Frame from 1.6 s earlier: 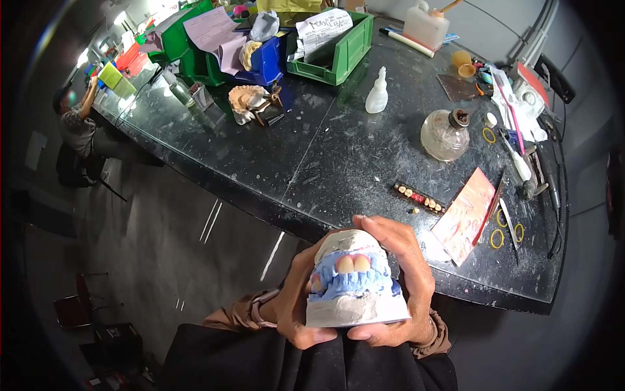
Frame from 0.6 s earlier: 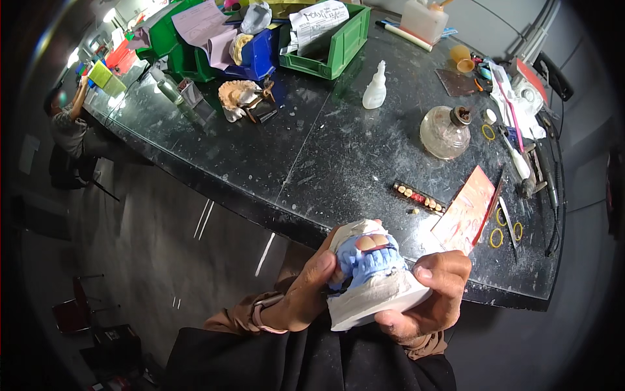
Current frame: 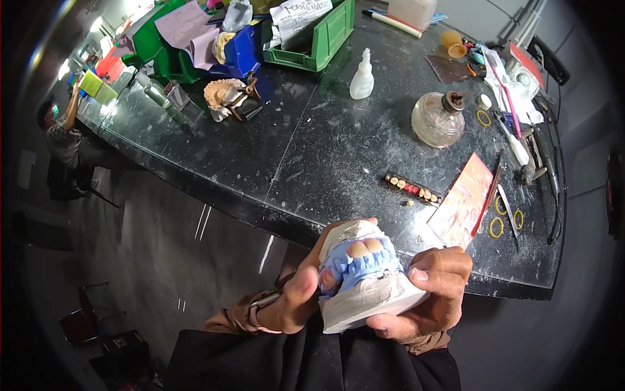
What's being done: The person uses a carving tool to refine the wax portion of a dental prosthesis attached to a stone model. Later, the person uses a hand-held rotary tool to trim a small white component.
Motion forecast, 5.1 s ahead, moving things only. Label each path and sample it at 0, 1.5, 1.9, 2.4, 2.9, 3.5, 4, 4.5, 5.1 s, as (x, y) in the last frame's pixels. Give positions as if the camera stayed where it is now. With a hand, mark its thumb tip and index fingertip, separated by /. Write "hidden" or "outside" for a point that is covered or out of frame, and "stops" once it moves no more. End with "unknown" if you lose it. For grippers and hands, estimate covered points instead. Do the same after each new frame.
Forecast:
hinged articulator with blue and white dental casts: (365, 275) (346, 329) (280, 224) (290, 179) (313, 198) (323, 192) (373, 206) stops
left hand: (300, 270)/(361, 224) (328, 354)/(387, 299) (272, 259)/(287, 189) (282, 216)/(296, 133) (327, 236)/(318, 159) (221, 187)/(308, 108) (283, 165)/(371, 126) (380, 328)/(380, 294) (399, 340)/(408, 333)
right hand: (350, 325)/(411, 279) (365, 370)/(403, 318) (362, 329)/(416, 273) (418, 239)/(432, 219) (408, 214)/(411, 203) (431, 220)/(434, 213) (449, 225)/(452, 219) (423, 317)/(419, 307) (432, 344)/(433, 333)

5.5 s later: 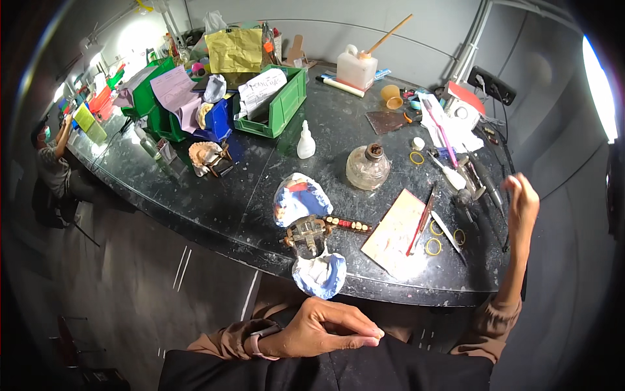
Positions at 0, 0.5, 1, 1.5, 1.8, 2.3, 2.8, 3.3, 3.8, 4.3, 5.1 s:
small white artificial tooth: (381, 333) (381, 331) (369, 339) (363, 325) (363, 325) (362, 319) hidden hidden hidden hidden hidden
left hand: (367, 345)/(371, 337) (368, 343)/(371, 334) (363, 349)/(361, 340) (364, 334)/(356, 325) (362, 334)/(359, 325) (354, 325)/(343, 319) (303, 325)/(297, 311) (324, 305)/(324, 297) (402, 291)/(410, 280) (416, 284)/(414, 271) (447, 330)/(450, 319)
right hand: (514, 182)/(510, 184) (480, 172)/(483, 159) (484, 170)/(490, 151) (489, 167)/(496, 151) (487, 166)/(495, 148) (484, 171)/(490, 154) (493, 180)/(502, 173) (492, 175)/(496, 172) (485, 124)/(485, 131) (499, 127)/(494, 133) (502, 130)/(491, 134)

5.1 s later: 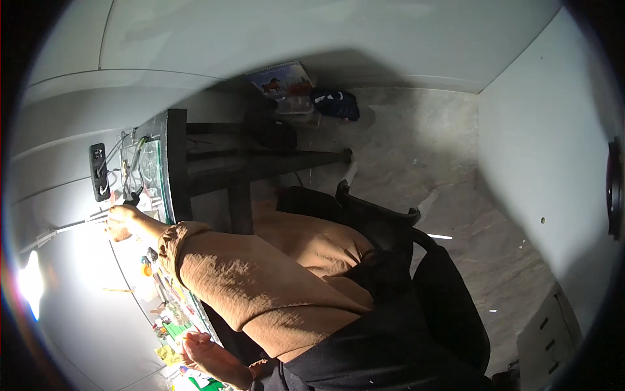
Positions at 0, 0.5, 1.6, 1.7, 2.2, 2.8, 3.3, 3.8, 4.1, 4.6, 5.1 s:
corded rotary handpiece with metal bur: hidden hidden (199, 355) (200, 356) (205, 357) (205, 356) (208, 357) (208, 357) (202, 359) (201, 369) (202, 377)
left hand: (188, 346)/(184, 339) (195, 348)/(197, 346) (210, 381)/(198, 379) (214, 383)/(201, 380) (218, 383)/(203, 380) (217, 381)/(205, 378) (218, 380)/(206, 378) (218, 379)/(206, 377) (217, 378)/(205, 377) (216, 385)/(212, 386) (217, 383)/(211, 380)
right hand: (103, 239)/(112, 233) (123, 214)/(122, 211) (218, 375)/(200, 356) (219, 375)/(202, 356) (222, 374)/(200, 355) (221, 373)/(202, 355) (224, 373)/(204, 355) (224, 373)/(205, 356) (221, 373)/(206, 359) (218, 373)/(213, 373) (219, 376)/(213, 380)

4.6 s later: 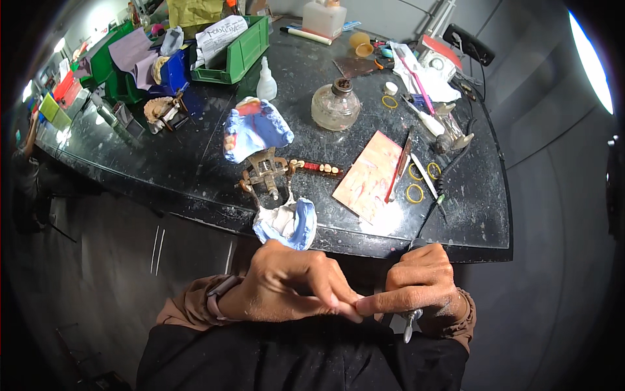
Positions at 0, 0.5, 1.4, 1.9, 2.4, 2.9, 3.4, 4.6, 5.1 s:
corded rotary handpiece with metal bur: (414, 311) (415, 324) (384, 301) (384, 303) (386, 308) stops
left hand: (348, 317)/(335, 306) (355, 319)/(359, 308) (330, 320)/(352, 297) (336, 314)/(353, 298) (336, 320)/(354, 303) (335, 321)/(351, 301) (336, 319)/(353, 300) (334, 320)/(348, 306) (334, 325)/(349, 306)
right hand: (376, 315)/(366, 300) (375, 320)/(361, 310) (345, 326)/(390, 294) stops

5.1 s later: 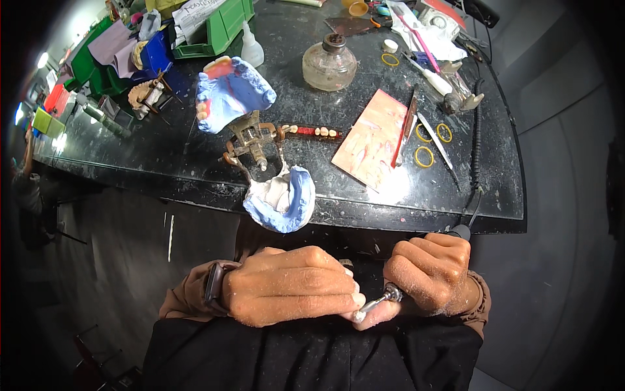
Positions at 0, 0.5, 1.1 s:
corded rotary handpiece with metal bur: (394, 291) (413, 324) (427, 310)
left hand: (337, 313)/(353, 292) (357, 302)/(362, 283) (358, 291)/(368, 272)
right hand: (353, 316)/(402, 279) (372, 300)/(348, 302) (369, 298)/(382, 277)

